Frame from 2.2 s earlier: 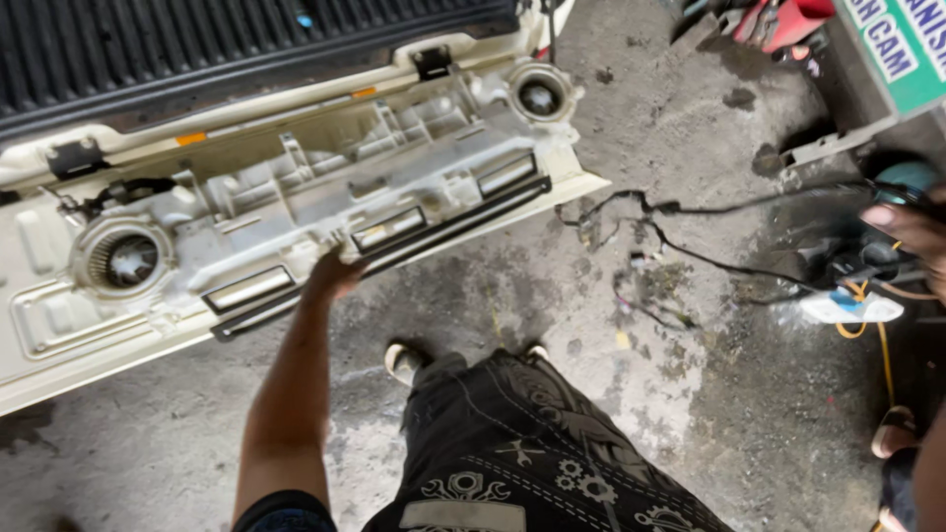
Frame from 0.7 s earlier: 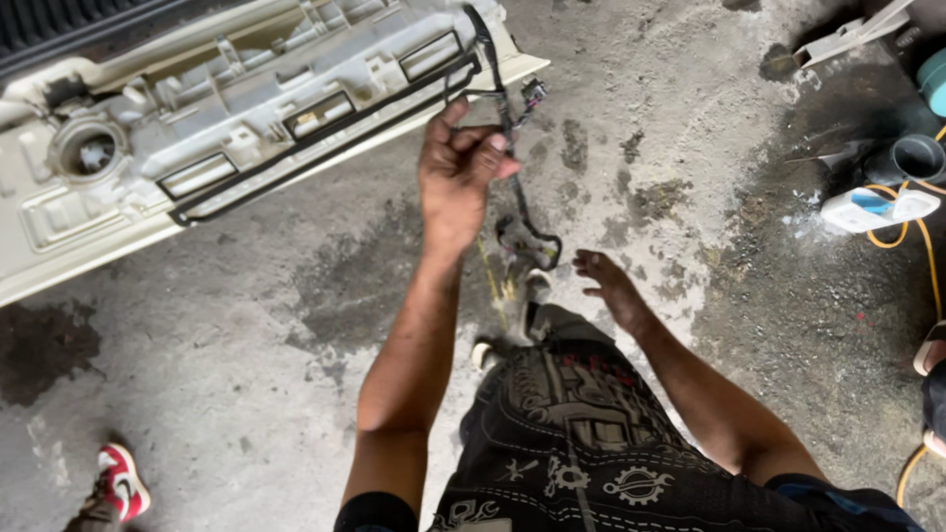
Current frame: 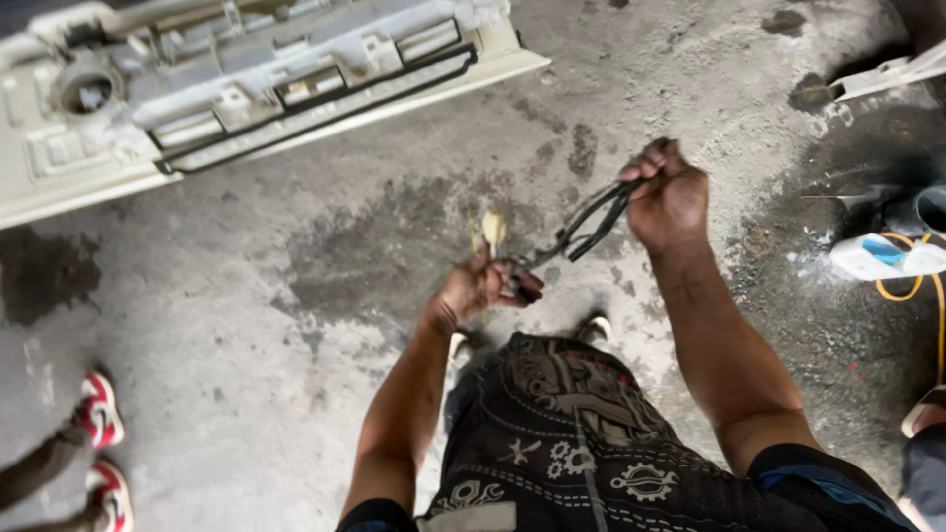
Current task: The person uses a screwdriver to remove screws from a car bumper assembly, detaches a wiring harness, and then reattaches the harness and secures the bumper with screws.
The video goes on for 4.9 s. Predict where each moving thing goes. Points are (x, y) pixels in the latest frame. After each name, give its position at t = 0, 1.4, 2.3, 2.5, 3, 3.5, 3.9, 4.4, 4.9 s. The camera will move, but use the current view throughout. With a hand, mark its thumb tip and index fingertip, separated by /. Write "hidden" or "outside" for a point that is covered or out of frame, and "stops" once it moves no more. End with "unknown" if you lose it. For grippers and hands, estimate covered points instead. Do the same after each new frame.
black wiring harness: (584, 229) outside outside outside outside outside outside (521, 10) (522, 10)
left hand: (484, 237)/(535, 264) (547, 36)/(544, 14) (515, 12)/(503, 11) (513, 6)/(502, 4) outside outside outside (512, 27)/(506, 36) (504, 31)/(507, 34)
right hand: (679, 142)/(662, 146) outside outside outside outside outside outside outside outside

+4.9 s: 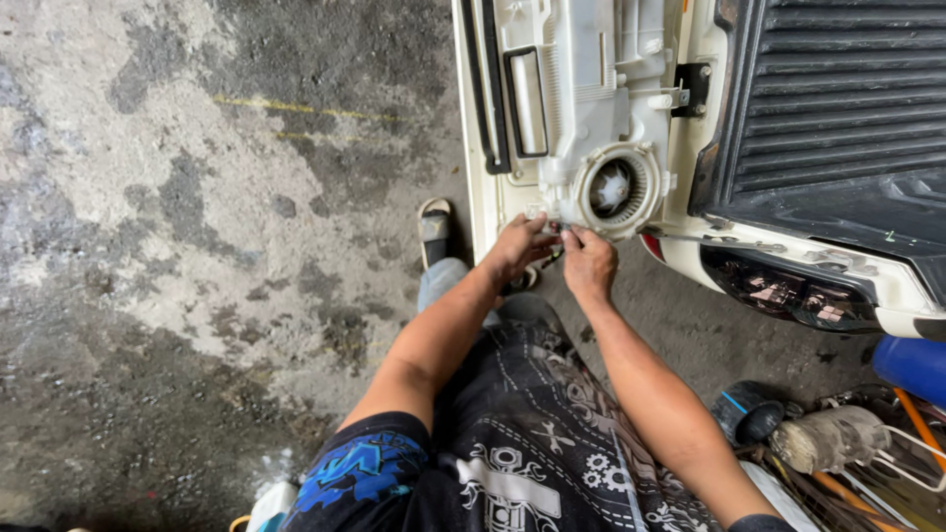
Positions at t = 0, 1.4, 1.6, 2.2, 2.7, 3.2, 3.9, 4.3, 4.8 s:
black wiring harness: (550, 244) (544, 248) (542, 249) (568, 259) (562, 247) (577, 248) (583, 255) (578, 255) (573, 254)
left hand: (540, 215)/(540, 218) (547, 229)/(544, 225) (547, 226)/(545, 222) (562, 217)/(558, 218) (537, 206)/(538, 209) (540, 205)/(541, 206) (552, 214)/(549, 216) (556, 214)/(552, 219) (559, 215)/(557, 218)
right hand: (563, 233)/(567, 227) (561, 238)/(562, 235) (552, 243)/(559, 234) (586, 298)/(590, 288) (588, 248)/(582, 237) (602, 244)/(606, 233) (608, 244)/(609, 225) (608, 241)/(610, 222) (611, 235)/(614, 227)

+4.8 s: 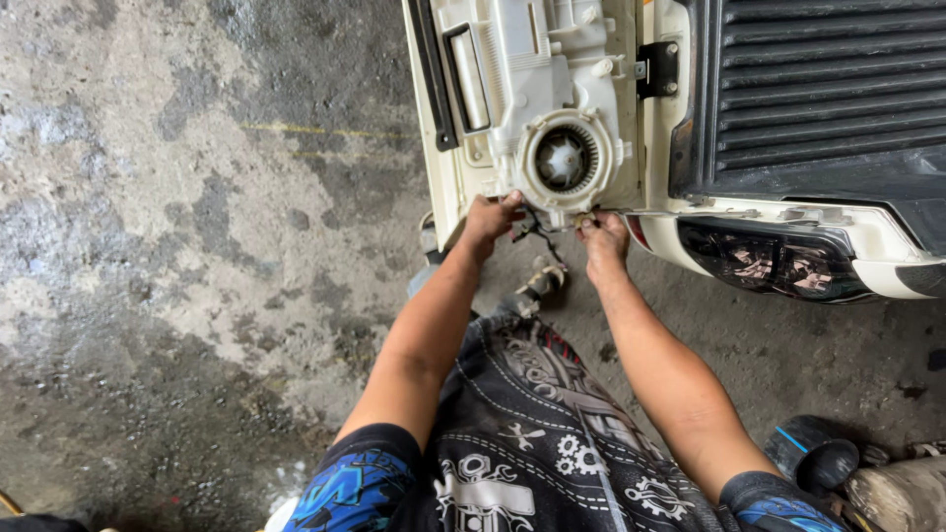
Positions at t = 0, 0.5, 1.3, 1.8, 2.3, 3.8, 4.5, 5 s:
white plastic blower housing assembly: (544, 78) (544, 78) (544, 78) (544, 78) (544, 78) (544, 78) (544, 78) (532, 60)
left hand: (520, 192)/(521, 197) (522, 194)/(521, 198) (522, 195)/(522, 198) (522, 196)/(521, 197) (522, 196)/(522, 198) (519, 222)/(511, 217) (542, 210)/(538, 206) (546, 221)/(549, 215)
right hand: (586, 218)/(589, 210) (588, 220)/(592, 211) (587, 221)/(590, 213) (589, 222)/(592, 215) (588, 224)/(595, 218) (618, 300)/(612, 293) (623, 296)/(616, 293) (579, 232)/(579, 211)

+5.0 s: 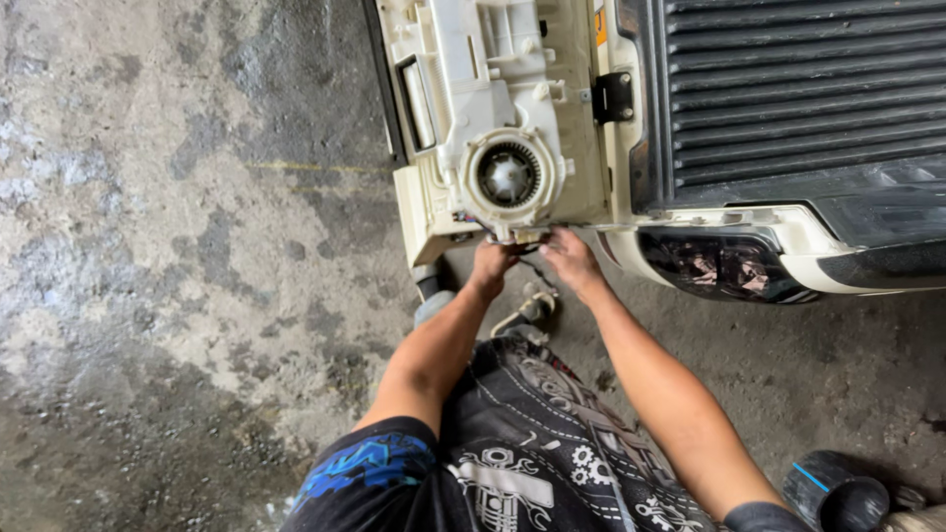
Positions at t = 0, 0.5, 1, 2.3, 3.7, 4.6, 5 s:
black wiring harness: (526, 257) (456, 259) (451, 261) (472, 261) (512, 262) (510, 261) (517, 242)
white plastic blower housing assembly: (488, 89) (425, 97) (426, 106) (415, 107) (448, 130) (422, 71) (393, 1)
left hand: (515, 237)/(518, 232) (452, 256)/(452, 247) (440, 251)/(438, 244) (411, 237)/(419, 239) (471, 273)/(460, 236) (456, 244)/(477, 212) (426, 256)/(462, 194)
right hand: (543, 246)/(544, 227) (455, 252)/(459, 252) (459, 254)/(466, 247) (474, 294)/(476, 241) (527, 272)/(532, 265) (533, 270)/(542, 258) (554, 252)/(564, 231)

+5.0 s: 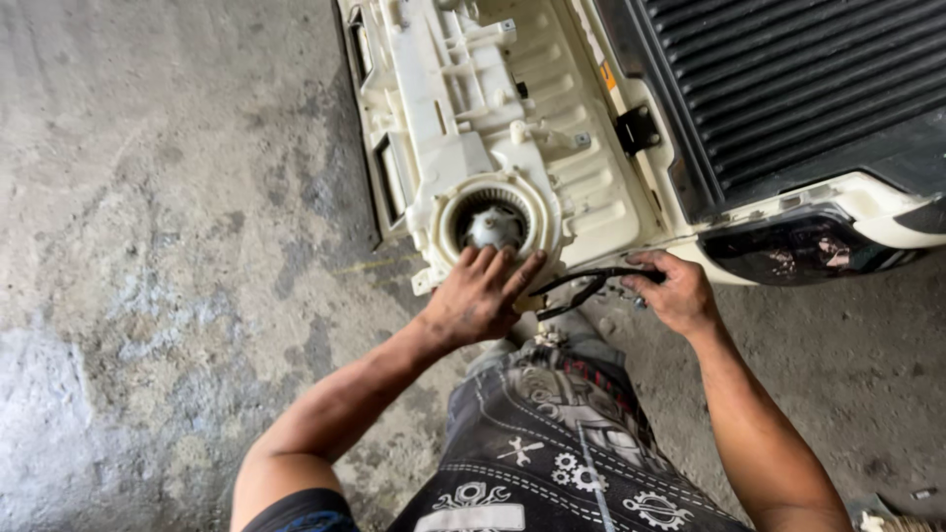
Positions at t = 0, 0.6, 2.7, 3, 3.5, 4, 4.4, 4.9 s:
black wiring harness: (588, 281) (594, 140) (512, 25) (515, 12) outside outside outside outside
white plastic blower housing assembly: (455, 126) outside outside outside outside outside outside outside
left hand: (515, 309)/(536, 249) (558, 106)/outside outside outside outside outside outside outside
right hand: (626, 281)/(629, 260) (606, 150)/(619, 116) outside outside outside outside outside outside

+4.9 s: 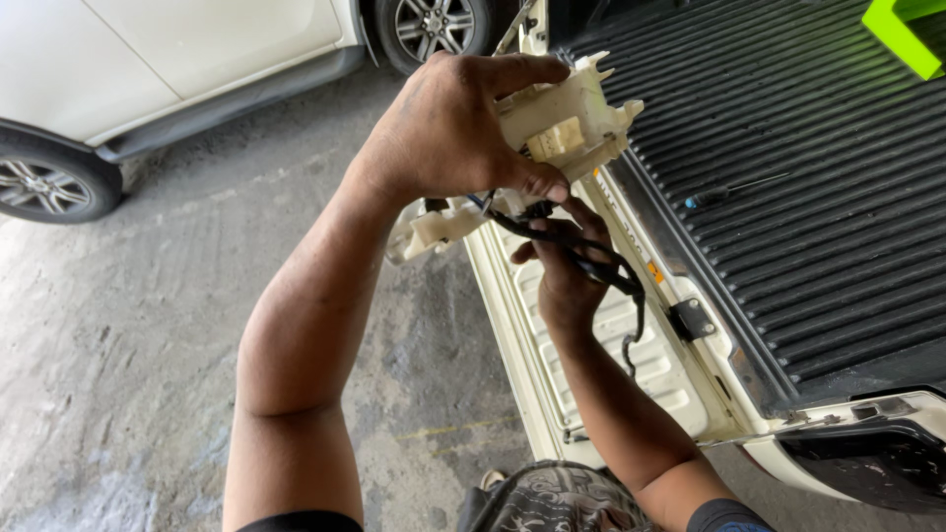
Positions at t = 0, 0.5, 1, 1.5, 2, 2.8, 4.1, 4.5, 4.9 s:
black wiring harness: (584, 251) (564, 264) (575, 243) (576, 246) (575, 247) (580, 268) (677, 476) (644, 456) (642, 435)
white plastic blower housing assembly: (535, 145) (516, 149) (529, 156) (522, 154) (515, 160) (543, 146) (538, 256) (533, 309) (527, 324)
left hand: (563, 197)/(560, 62) (537, 206)/(534, 72) (555, 216)/(553, 78) (542, 214)/(537, 79) (536, 225)/(529, 89) (573, 195)/(566, 73) (563, 422)/(565, 344) (575, 475)/(570, 410) (578, 479)/(569, 424)
right hand: (539, 230)/(557, 203) (515, 236)/(541, 223) (547, 236)/(553, 239) (522, 242)/(531, 223) (527, 239)/(533, 231) (534, 272)/(543, 211) outside/(770, 510) (651, 470)/(645, 464) (650, 426)/(653, 429)

